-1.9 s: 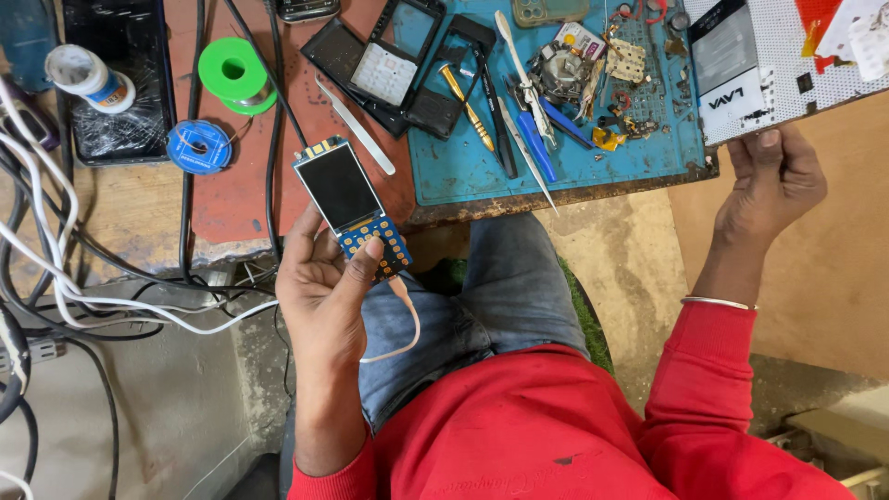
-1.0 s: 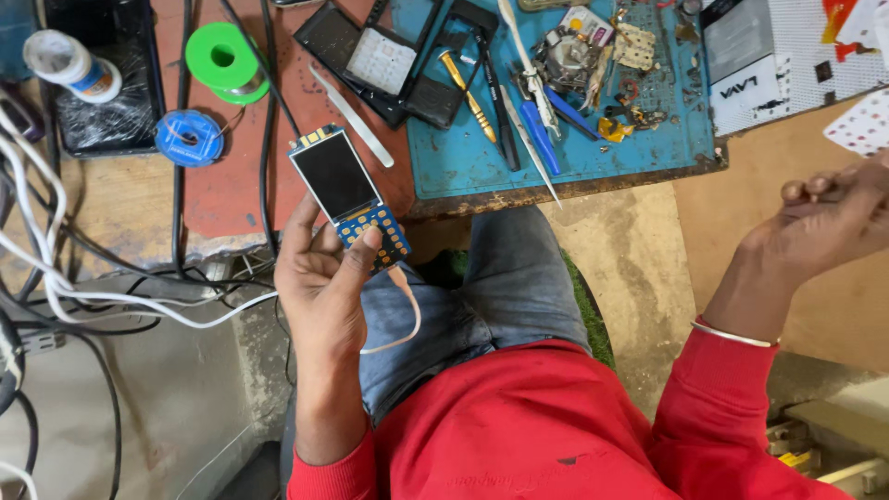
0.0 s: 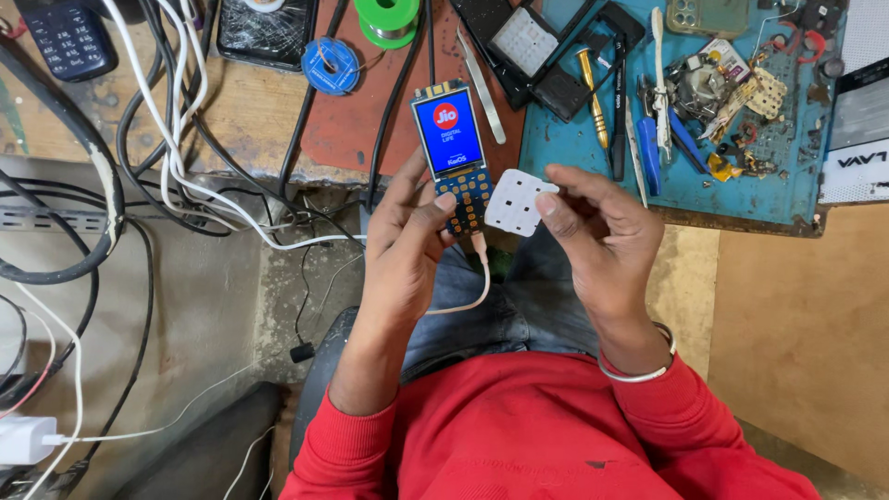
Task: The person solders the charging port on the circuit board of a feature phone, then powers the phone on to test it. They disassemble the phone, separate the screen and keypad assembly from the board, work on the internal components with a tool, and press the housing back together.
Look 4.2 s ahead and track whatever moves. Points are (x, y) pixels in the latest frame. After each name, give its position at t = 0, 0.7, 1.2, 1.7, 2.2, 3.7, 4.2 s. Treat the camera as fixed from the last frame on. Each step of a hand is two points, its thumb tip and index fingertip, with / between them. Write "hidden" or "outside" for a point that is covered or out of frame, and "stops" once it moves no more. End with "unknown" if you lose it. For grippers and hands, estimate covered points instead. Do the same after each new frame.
phone circuit board with screen: (454, 157) (462, 154) (445, 150) (449, 150) (443, 142) (457, 140) (459, 142)
white keypad dome sheet: (520, 203) (490, 213) (526, 145) (537, 208) (513, 168) (471, 193) (473, 194)
left hand: (448, 199)/(440, 138) (443, 221)/(438, 135) (427, 208)/(423, 132) (432, 207)/(425, 130) (432, 205)/(419, 127) (438, 231)/(427, 130) (456, 217)/(431, 130)
right hand: (544, 203)/(557, 172) (515, 208)/(518, 176) (549, 167)/(575, 128) (531, 210)/(549, 207) (528, 186)/(535, 165) (493, 195)/(496, 186) (493, 197)/(500, 187)

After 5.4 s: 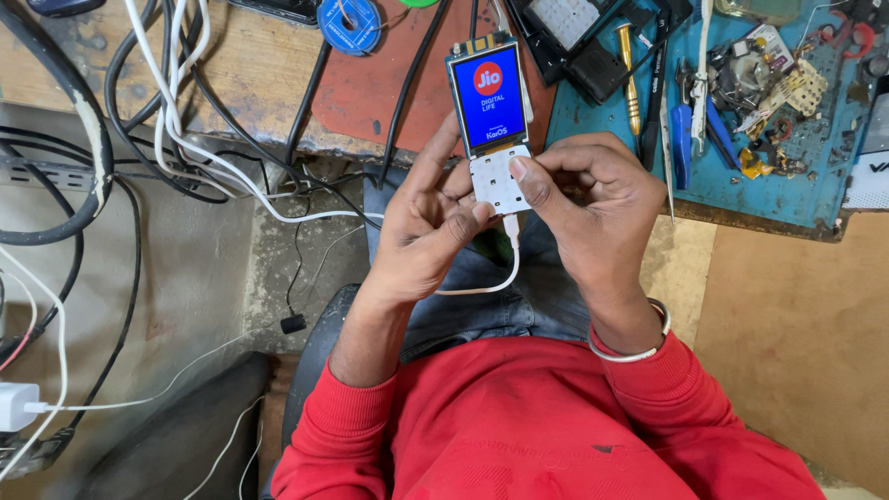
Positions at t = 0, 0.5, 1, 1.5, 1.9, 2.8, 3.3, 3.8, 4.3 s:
right hand: (525, 169)/(536, 167) (524, 171)/(534, 165) (525, 170)/(535, 165) (522, 172)/(533, 164) (524, 172)/(534, 165) (523, 172)/(533, 164) (520, 170)/(536, 165) (527, 168)/(535, 146) (526, 184)/(529, 149)

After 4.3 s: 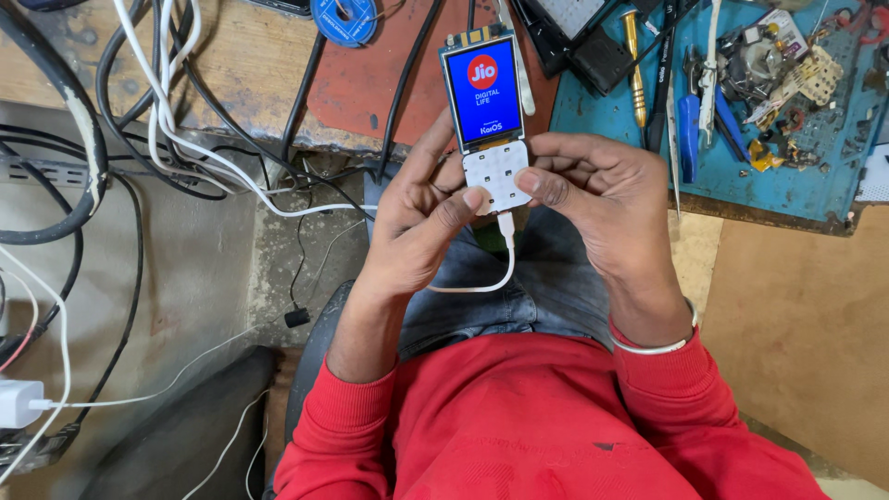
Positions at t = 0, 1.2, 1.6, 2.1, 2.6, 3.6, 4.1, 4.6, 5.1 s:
phone circuit board with screen: (488, 121) (489, 135) (463, 144) (378, 117) (373, 119) (373, 123) (373, 123) (414, 133) (415, 134)
white keypad dome sheet: (496, 178) (490, 192) (472, 196) (423, 153) (419, 154) (420, 157) (421, 157) (456, 170) (459, 172)
white charging cable: (504, 282) (482, 296) (476, 296) (457, 272) (458, 275) (459, 267) (460, 266) (474, 269) (480, 271)
left hand: (475, 194)/(461, 107) (496, 221)/(490, 211) (476, 199)/(470, 168) (422, 158)/(404, 142) (419, 157)/(400, 144) (421, 160)/(402, 147) (419, 160)/(401, 146) (457, 174)/(436, 156) (460, 176)/(438, 155)
right hand: (527, 179)/(531, 143) (519, 175)/(518, 164) (504, 179)/(502, 155) (452, 210)/(472, 169) (454, 200)/(469, 168) (454, 205)/(470, 170) (453, 207)/(472, 170) (483, 215)/(503, 185) (485, 217)/(506, 186)

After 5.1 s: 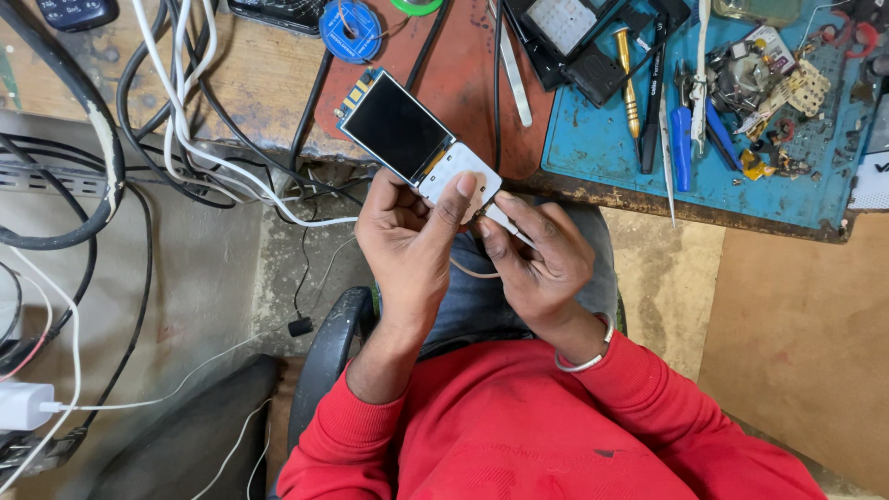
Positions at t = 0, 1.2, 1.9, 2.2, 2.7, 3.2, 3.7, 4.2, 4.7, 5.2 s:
phone circuit board with screen: (418, 144) (512, 185) (561, 209) (573, 187) (622, 213) (589, 220) (577, 275) (652, 226) (688, 198) (745, 232)
white keypad dome sheet: (460, 181) (518, 237) (545, 260) (548, 230) (614, 269) (587, 270) (583, 318) (638, 275) (668, 252) (701, 294)
black front housing with keypad: (572, 17) (572, 17) (572, 17) (572, 17) (572, 17) (572, 17) (572, 17) outside (543, 194) (531, 217)
white charging cable: (481, 275) (441, 199) stops
left hand: (461, 185)/(440, 165) (520, 243)/(519, 210) (541, 252)/(546, 238) (553, 250)/(516, 208) (585, 105)/(583, 97) (576, 109)/(567, 97) (625, 6)/outside (609, 9)/outside (459, 148)/(517, 81) (436, 183)/(524, 116)
right hand: (486, 224)/(506, 195) (565, 208)/(534, 182) (600, 229)/(552, 163) (592, 219)/(596, 143) (670, 226)/(609, 160) (627, 244)/(575, 178) (623, 295)/(565, 223) (705, 247)/(644, 181) (726, 242)/(706, 159) (805, 296)/(722, 209)

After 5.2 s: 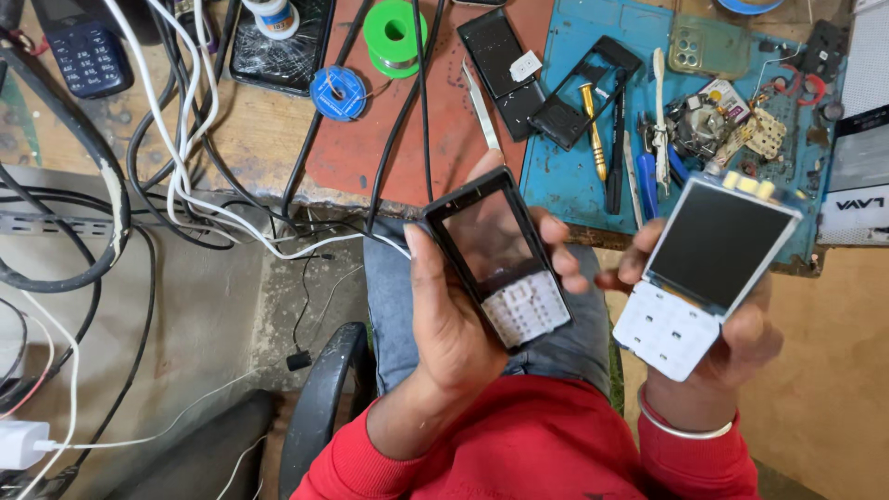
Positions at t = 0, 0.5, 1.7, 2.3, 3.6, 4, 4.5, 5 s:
phone circuit board with screen: (702, 271) (475, 418) (479, 400) (467, 432) (444, 394) (614, 319) (511, 264) (496, 367)
white keypad dome sheet: (665, 331) hidden hidden hidden hidden (608, 379) hidden hidden
black front housing with keypad: (499, 260) (502, 264) (496, 258) (506, 276) (531, 255) (440, 240) (442, 234) (376, 219)
left hand: (407, 231)/(489, 167) (431, 243)/(506, 172) (429, 223)/(507, 175) (463, 202)/(547, 201) (454, 237)/(521, 188) (363, 223)/(417, 152) (362, 231)/(406, 157) (289, 235)/(320, 154)
right hand: (758, 332)/(682, 248) (480, 439)/(473, 402) (493, 431)/(494, 394) (486, 446)/(487, 412) (471, 439)/(495, 334) (675, 348)/(562, 292) (513, 325)/(528, 264) (505, 402)/(496, 341)

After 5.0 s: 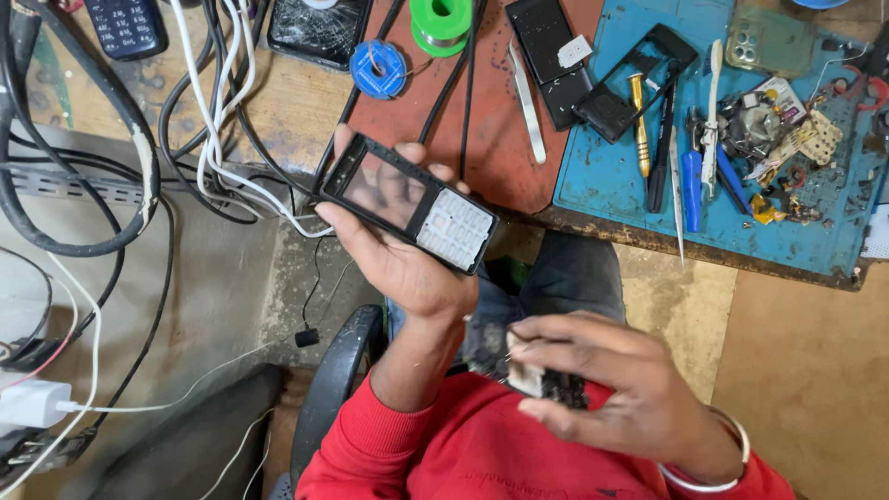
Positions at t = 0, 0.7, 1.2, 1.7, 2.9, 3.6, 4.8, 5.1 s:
phone circuit board with screen: (525, 364) (561, 252) (555, 216) (545, 212) (527, 206) (520, 208) (531, 296) (519, 293)
black front housing with keypad: (408, 204) (523, 185) (545, 213) (538, 212) (524, 207) (517, 210) (531, 294) (519, 290)
left hand: (323, 216)/(356, 134) (462, 189)/(518, 131) (476, 206)/(519, 148) (471, 207)/(518, 151) (452, 210)/(492, 149) (447, 211)/(477, 147) (507, 266)/(546, 261) (499, 258)/(541, 247)
right hand: (531, 400)/(528, 337) (536, 308)/(572, 254) (545, 264)/(560, 211) (539, 261)/(550, 213) (532, 259)/(526, 208) (525, 248)/(518, 203) (553, 302)/(582, 217) (574, 280)/(611, 207)

